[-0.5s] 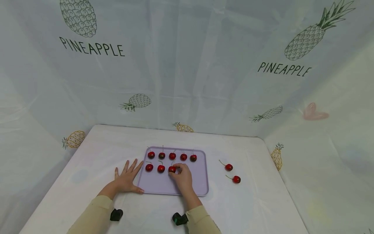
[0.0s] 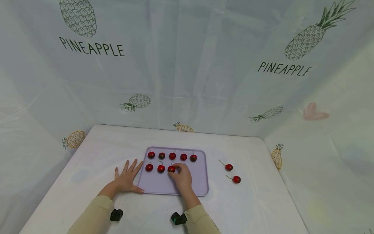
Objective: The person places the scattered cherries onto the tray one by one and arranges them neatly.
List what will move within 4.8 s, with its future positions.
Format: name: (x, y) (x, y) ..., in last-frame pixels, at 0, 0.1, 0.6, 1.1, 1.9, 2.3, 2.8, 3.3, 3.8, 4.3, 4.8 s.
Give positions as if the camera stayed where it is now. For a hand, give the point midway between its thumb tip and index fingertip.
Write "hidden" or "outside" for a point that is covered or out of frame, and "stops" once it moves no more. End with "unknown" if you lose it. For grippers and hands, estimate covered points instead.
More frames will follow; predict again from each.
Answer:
red cherry: (237, 179) (237, 179) (237, 179) (237, 179) (237, 179) (237, 179) (237, 179) (237, 179) (237, 179) (234, 179) (224, 177)
right hand: (170, 172) (170, 172) (170, 172) (170, 172) (194, 172) (213, 179) (229, 183) (239, 183) (240, 181) (237, 180) (223, 177)

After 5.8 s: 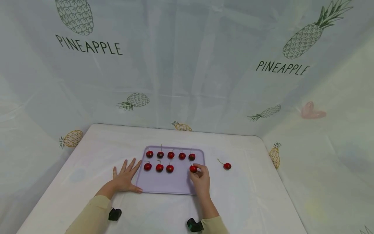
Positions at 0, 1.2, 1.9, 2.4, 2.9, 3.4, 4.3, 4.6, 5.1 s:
red cherry: (193, 169) (182, 169) stops
right hand: (193, 172) (181, 172) stops

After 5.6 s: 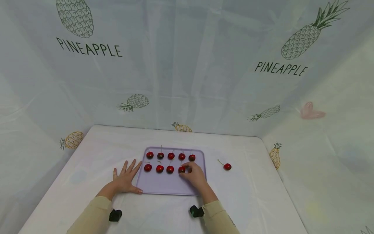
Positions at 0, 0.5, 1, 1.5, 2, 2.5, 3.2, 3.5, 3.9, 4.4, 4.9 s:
red cherry: (227, 166) (227, 166) (227, 167) (227, 167) (227, 167) (221, 167) (202, 169) (196, 171) (194, 171) stops
right hand: (181, 173) (193, 170) (215, 167) (227, 168) (228, 170) (220, 169) (200, 172) (194, 174) stops

